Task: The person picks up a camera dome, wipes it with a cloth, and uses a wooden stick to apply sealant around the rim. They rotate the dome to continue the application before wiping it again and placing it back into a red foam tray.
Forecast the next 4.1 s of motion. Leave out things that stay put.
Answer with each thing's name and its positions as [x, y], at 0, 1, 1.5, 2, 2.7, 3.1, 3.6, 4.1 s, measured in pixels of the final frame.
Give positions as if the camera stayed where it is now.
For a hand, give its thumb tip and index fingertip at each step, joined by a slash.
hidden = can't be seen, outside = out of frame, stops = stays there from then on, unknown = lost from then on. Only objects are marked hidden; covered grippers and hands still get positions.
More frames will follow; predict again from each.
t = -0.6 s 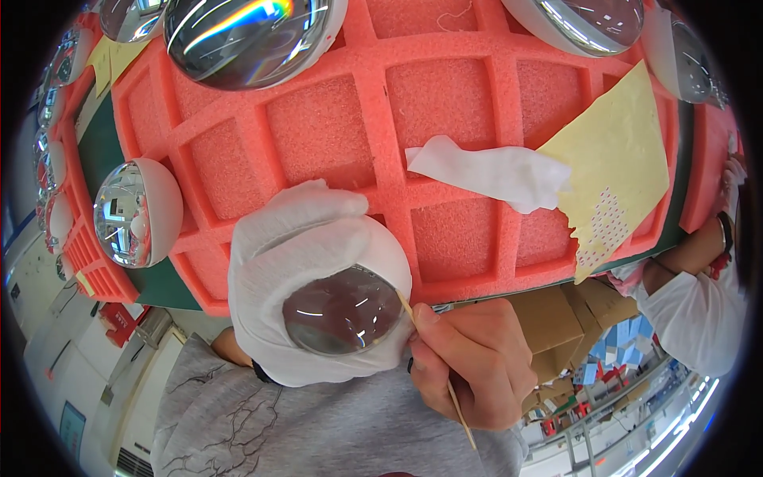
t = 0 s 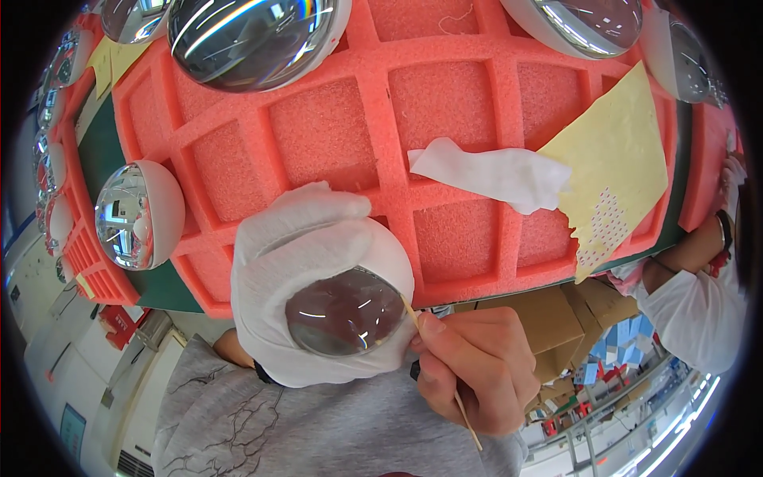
white camera dome with clear lens: [351, 293] [353, 293] [350, 292] [350, 294] [353, 288] [371, 276] [347, 272] [338, 273]
thin wooden stick: [444, 372] [451, 371] [466, 354] [454, 358] [497, 319] [490, 317] [468, 374] [446, 369]
left hand: [410, 311]/[359, 232] [404, 298]/[361, 236] [403, 299]/[359, 228] [409, 303]/[362, 229] [409, 304]/[353, 215] [397, 286]/[358, 219] [394, 291]/[341, 214] [400, 289]/[322, 211]
right hand: [411, 341]/[432, 318] [434, 332]/[437, 316] [436, 319]/[438, 303] [433, 313]/[435, 293] [464, 323]/[468, 256] [464, 290]/[469, 233] [466, 339]/[471, 322] [434, 322]/[436, 313]

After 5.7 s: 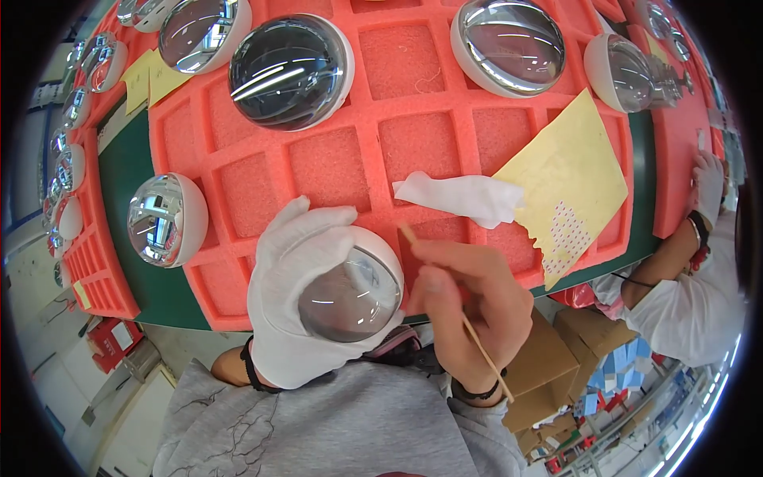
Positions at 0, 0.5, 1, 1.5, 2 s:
thin wooden stick: [458, 312] [455, 306] [441, 357] [455, 330] [442, 322]
left hand: [394, 305]/[353, 234] [391, 300]/[352, 239] [379, 306]/[351, 250] [385, 315]/[346, 237] [383, 314]/[342, 242]
right hand: [413, 265]/[406, 247] [396, 249]/[402, 238] [427, 338]/[425, 314] [433, 306]/[430, 278] [414, 301]/[419, 267]

